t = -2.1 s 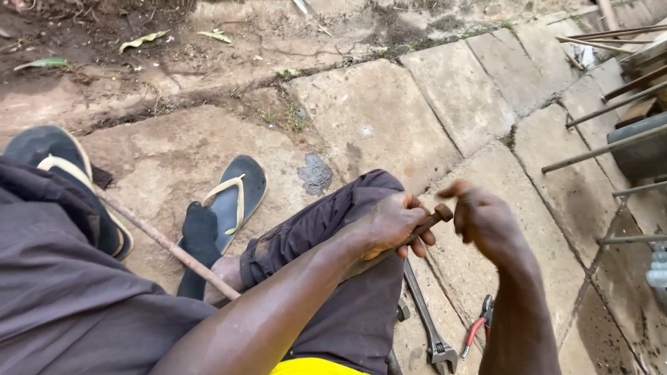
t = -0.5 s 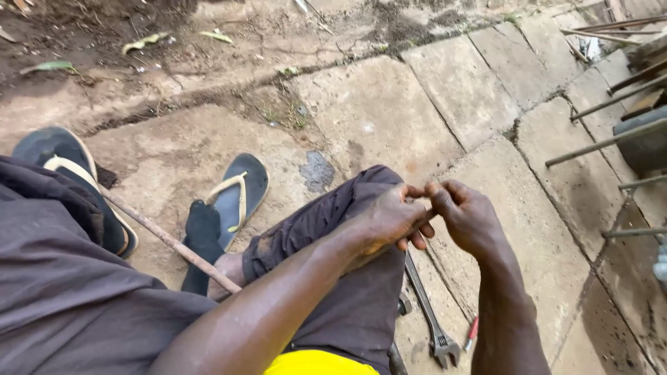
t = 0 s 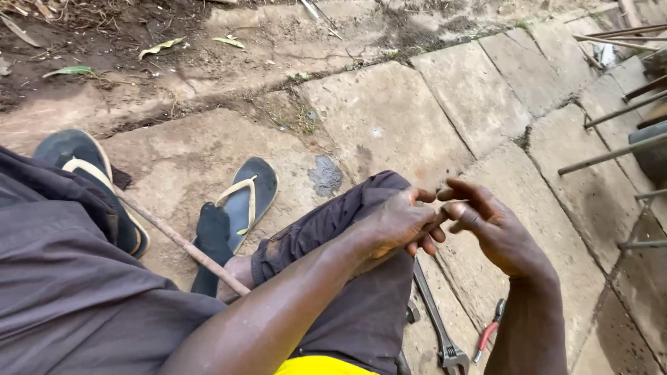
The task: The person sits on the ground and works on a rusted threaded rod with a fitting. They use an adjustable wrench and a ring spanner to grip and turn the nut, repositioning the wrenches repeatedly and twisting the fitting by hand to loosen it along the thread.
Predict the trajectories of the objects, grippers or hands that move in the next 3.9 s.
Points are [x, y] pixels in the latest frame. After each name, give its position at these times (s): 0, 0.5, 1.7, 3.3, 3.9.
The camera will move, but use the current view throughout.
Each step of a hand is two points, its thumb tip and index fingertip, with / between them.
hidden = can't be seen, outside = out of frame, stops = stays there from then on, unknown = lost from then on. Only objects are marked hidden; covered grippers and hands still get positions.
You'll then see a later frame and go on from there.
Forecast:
bent rusty threaded rod: [230, 280] [228, 282] [227, 287] [251, 263] [380, 215]
rusty nut: [449, 210] [442, 211] [445, 218] hidden outside
left hand: [433, 213]/[432, 200] [428, 221]/[427, 205] [429, 220]/[429, 206] outside [124, 178]/[157, 182]
right hand: [457, 208]/[445, 182] [433, 199]/[431, 196] [453, 225]/[456, 191] [365, 148]/[359, 142] [569, 145]/[580, 121]

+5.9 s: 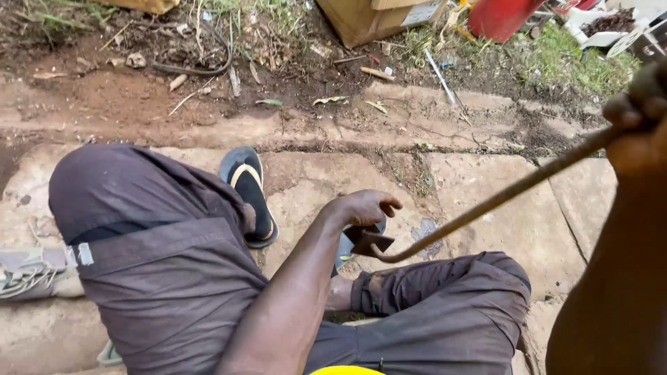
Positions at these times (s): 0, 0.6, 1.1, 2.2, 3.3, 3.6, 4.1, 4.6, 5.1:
bent rusty threaded rod: [485, 207] [478, 196] [457, 207] [461, 273] [541, 308] [533, 312] [355, 292] [361, 299] [367, 302]
adjustable wrench: outside outside outside outside [460, 373] outside outside outside [665, 371]
rusty nut: hidden hidden hidden [628, 217] [567, 313] [551, 314] [532, 322] [538, 322] [540, 325]
left hand: [365, 219]/[399, 207] [384, 242]/[387, 237] [370, 247]/[367, 242] [580, 209]/[599, 214] [548, 316]/[551, 318] [535, 315]/[523, 322] [518, 321]/[507, 325] [522, 323]/[512, 331] [529, 331]/[514, 334]
right hand: outside [649, 25]/[616, 42] [666, 72]/[629, 103] [561, 221]/[525, 225] outside outside outside outside/[625, 308] [623, 330]/[597, 349]

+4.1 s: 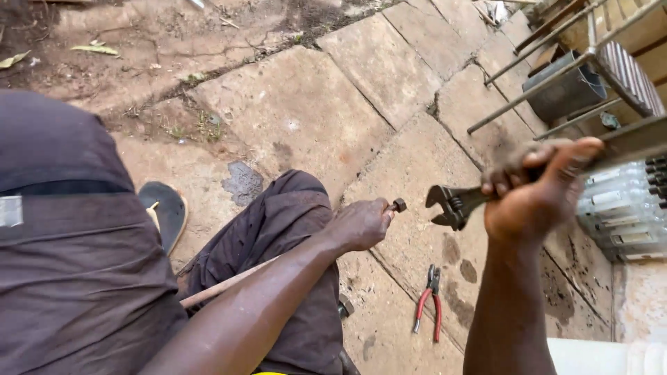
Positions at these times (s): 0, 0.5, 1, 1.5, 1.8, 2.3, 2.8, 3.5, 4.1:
bent rusty threaded rod: [231, 281] [243, 281] [251, 280] [258, 276] [261, 274] [261, 273] [267, 272] [272, 274] [232, 302]
adjustable wrench: [552, 169] [495, 157] [496, 218] [496, 204] [502, 237] [512, 196] [498, 184] [498, 192] [498, 199]
left hand: [388, 212]/[382, 218] [391, 214]/[387, 221] [398, 218]/[390, 222] [399, 212]/[385, 222] [399, 215]/[386, 223] [402, 215]/[385, 219] [398, 215]/[391, 215] [400, 220]/[392, 228] [418, 184]/[417, 228]
right hand: [597, 152]/[536, 168] [501, 152]/[458, 168] [461, 199]/[448, 219] [456, 189]/[437, 193] [469, 222]/[453, 221] [483, 184]/[465, 186] [452, 179]/[440, 187] [459, 182]/[443, 190] [452, 194]/[436, 198]

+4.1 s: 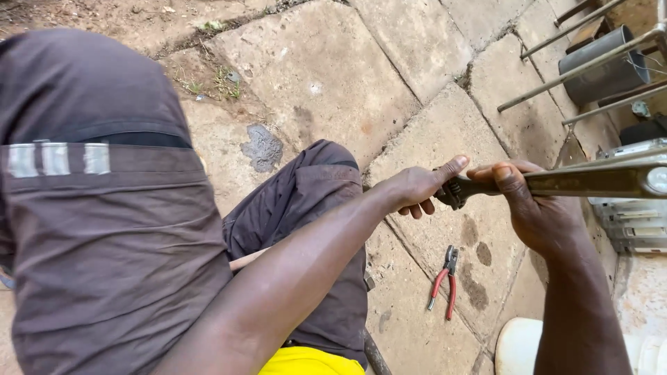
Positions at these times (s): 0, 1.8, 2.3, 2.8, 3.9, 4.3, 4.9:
bent rusty threaded rod: [250, 259] [235, 261] [239, 259] [239, 259] [242, 253] [247, 257] [246, 256]
adjustable wrench: [552, 182] hidden [550, 197] [545, 194] [540, 185] [538, 193] [533, 198]
left hand: [460, 158]/[444, 204] [445, 173]/[430, 213] [462, 177]/[438, 218] [451, 165]/[441, 210] [449, 160]/[442, 201] [450, 164]/[437, 213] [449, 170]/[443, 207]

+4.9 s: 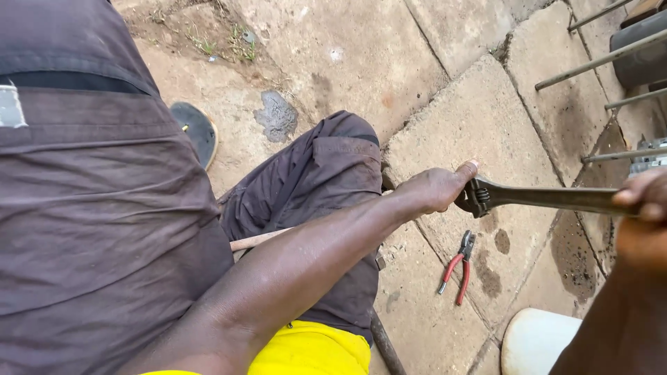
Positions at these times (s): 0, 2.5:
right hand: outside [637, 217]/[622, 221]

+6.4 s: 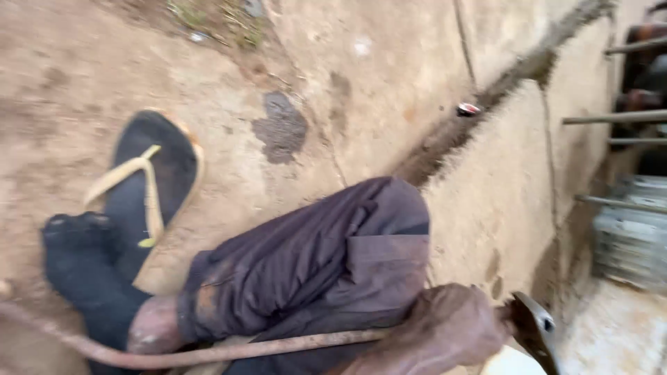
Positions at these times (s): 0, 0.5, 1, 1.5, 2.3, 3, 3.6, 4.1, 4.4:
bent rusty threaded rod: [250, 350] [167, 338] outside [166, 352] [509, 336] outside [130, 363] outside outside
adjustable wrench: hidden [489, 196] [571, 240] [474, 211] [483, 283] hidden outside [510, 309] [526, 266]
rusty nut: hidden [484, 190] outside [518, 313] [474, 255] outside [552, 362] [515, 296] [490, 275]

